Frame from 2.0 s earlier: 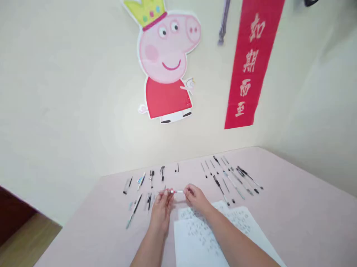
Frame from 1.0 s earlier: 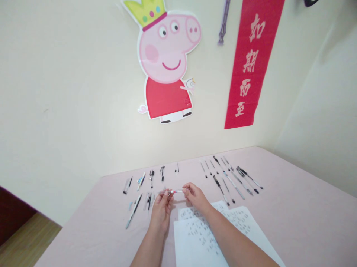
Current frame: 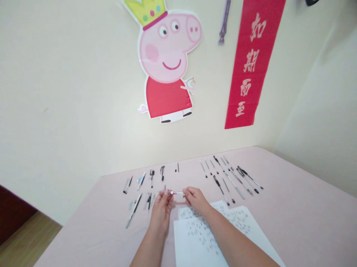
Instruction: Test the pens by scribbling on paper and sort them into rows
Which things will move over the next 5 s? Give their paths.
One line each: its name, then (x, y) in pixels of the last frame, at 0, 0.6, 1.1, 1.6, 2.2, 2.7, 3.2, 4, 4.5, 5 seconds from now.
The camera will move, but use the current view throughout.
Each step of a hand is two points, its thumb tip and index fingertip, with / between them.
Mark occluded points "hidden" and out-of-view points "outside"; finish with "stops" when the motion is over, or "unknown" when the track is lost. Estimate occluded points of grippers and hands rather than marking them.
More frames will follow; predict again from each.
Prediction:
white and pink pen: (178, 193) (178, 194) (179, 191) (181, 188) (181, 189) (182, 186) (190, 189) (207, 204) (211, 223) (208, 226)
translucent pink pen cap: hidden hidden (168, 193) (168, 191) (168, 192) (170, 190) (178, 192) (186, 210) hidden hidden
left hand: (168, 192)/(167, 191) (170, 192)/(169, 190) (164, 191)/(170, 190) (163, 191)/(169, 189) (164, 192)/(169, 188) (166, 191)/(171, 188) (175, 194)/(181, 192) (186, 211)/(190, 208) (193, 227)/(197, 215) (194, 229)/(197, 217)
right hand: (183, 190)/(184, 199) (182, 193)/(184, 199) (182, 189)/(183, 191) (189, 185)/(183, 185) (189, 185)/(183, 185) (192, 181)/(184, 182) (184, 188)/(177, 186) (193, 216)/(195, 219) (201, 238)/(199, 237) (201, 239)/(198, 239)

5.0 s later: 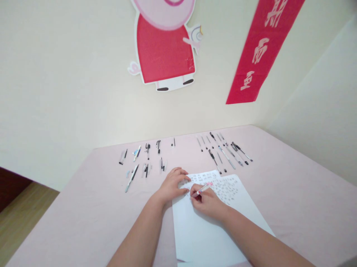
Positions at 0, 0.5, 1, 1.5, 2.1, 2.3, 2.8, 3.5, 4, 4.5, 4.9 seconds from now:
white and pink pen: (202, 189) (203, 189) (203, 188) (210, 182) (213, 185) (214, 183) (201, 170) (194, 140) (192, 139) (194, 141) (194, 142)
translucent pink pen cap: hidden hidden hidden (184, 183) (186, 176) (189, 176) (198, 157) hidden hidden (192, 140) (191, 139)
left hand: (188, 191)/(192, 182) (188, 191)/(192, 183) (187, 191)/(191, 183) (187, 185)/(191, 181) (188, 177)/(191, 176) (190, 179)/(192, 178) (185, 176)/(187, 177) stops
right hand: (195, 199)/(192, 199) (195, 199)/(193, 200) (196, 200)/(193, 201) (195, 190)/(194, 189) (199, 180)/(194, 178) (200, 180)/(197, 175) (200, 166)/(193, 157) (196, 144)/(192, 143) (195, 143)/(191, 140) (197, 148)/(194, 145) (197, 148)/(194, 145)

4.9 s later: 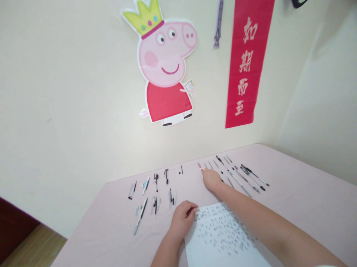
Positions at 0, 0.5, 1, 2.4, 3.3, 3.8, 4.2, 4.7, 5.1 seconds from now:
clear pen barrel: hidden hidden hidden hidden (183, 198) (179, 198) (177, 198) (173, 194) (169, 192)
black ink refill: (182, 170) (182, 170) (182, 170) (182, 170) (182, 170) (186, 174) (187, 176) (188, 189) (188, 196)
left hand: (195, 209)/(199, 210) (194, 209)/(198, 209) (194, 209)/(198, 208) (190, 203)/(193, 206) (183, 196)/(185, 198) (186, 198)/(185, 200) (183, 197)/(184, 200) (175, 192)/(174, 194) (170, 193)/(172, 193)
right hand: (206, 174)/(203, 171) (196, 176)/(192, 172) (178, 180)/(176, 173) (177, 185)/(178, 186) (187, 197)/(185, 196) (188, 183)/(189, 182) (189, 186)/(189, 183) (202, 204)/(201, 203) (204, 208)/(202, 206)

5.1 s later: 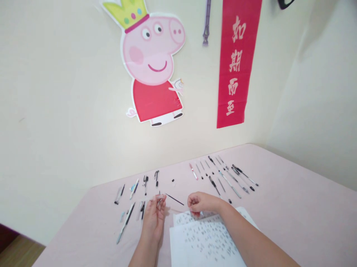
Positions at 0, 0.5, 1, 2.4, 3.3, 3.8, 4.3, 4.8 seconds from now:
clear pen barrel: (156, 197) (156, 197) (153, 199) (166, 203) (166, 202) (165, 201) stops
black ink refill: (175, 200) (175, 202) (176, 203) (166, 203) (165, 202) (163, 201) (162, 200) (160, 201)
small black pen end plug: (173, 180) (173, 180) (173, 180) (173, 180) (173, 180) (173, 180) (174, 178) (178, 195)
left hand: (157, 197)/(159, 197) (157, 197)/(159, 197) (160, 198)/(161, 199) (176, 205)/(176, 204) (172, 202)/(172, 202) (171, 200)/(170, 201) stops
right hand: (192, 212)/(190, 210) (192, 213)/(190, 211) (190, 211)/(190, 209) (183, 209)/(183, 205) (180, 199)/(182, 202) (177, 180)/(173, 178) (174, 179)/(171, 179) (177, 194)/(177, 194)

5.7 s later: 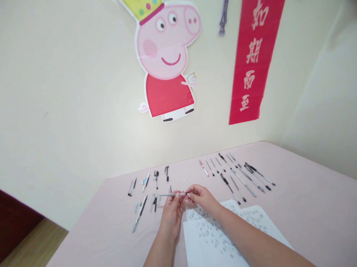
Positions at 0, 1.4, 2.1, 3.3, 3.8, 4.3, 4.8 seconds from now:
right hand: (185, 195)/(187, 194) (186, 195)/(189, 196) (188, 192)/(191, 201) (186, 197)/(189, 197) (187, 197)/(189, 197) (187, 195)/(191, 203) (187, 196)/(190, 199)

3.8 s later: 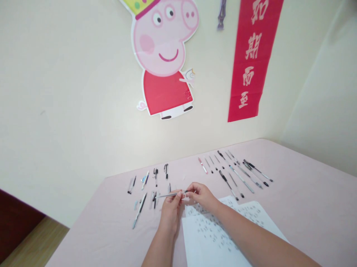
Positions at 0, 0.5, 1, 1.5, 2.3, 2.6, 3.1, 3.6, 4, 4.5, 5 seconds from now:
right hand: (185, 194)/(188, 194) (185, 191)/(190, 200) (185, 193)/(189, 196) (186, 189)/(191, 201) (187, 188)/(190, 198) (185, 191)/(188, 195) (186, 192)/(188, 194) (186, 190)/(190, 199) stops

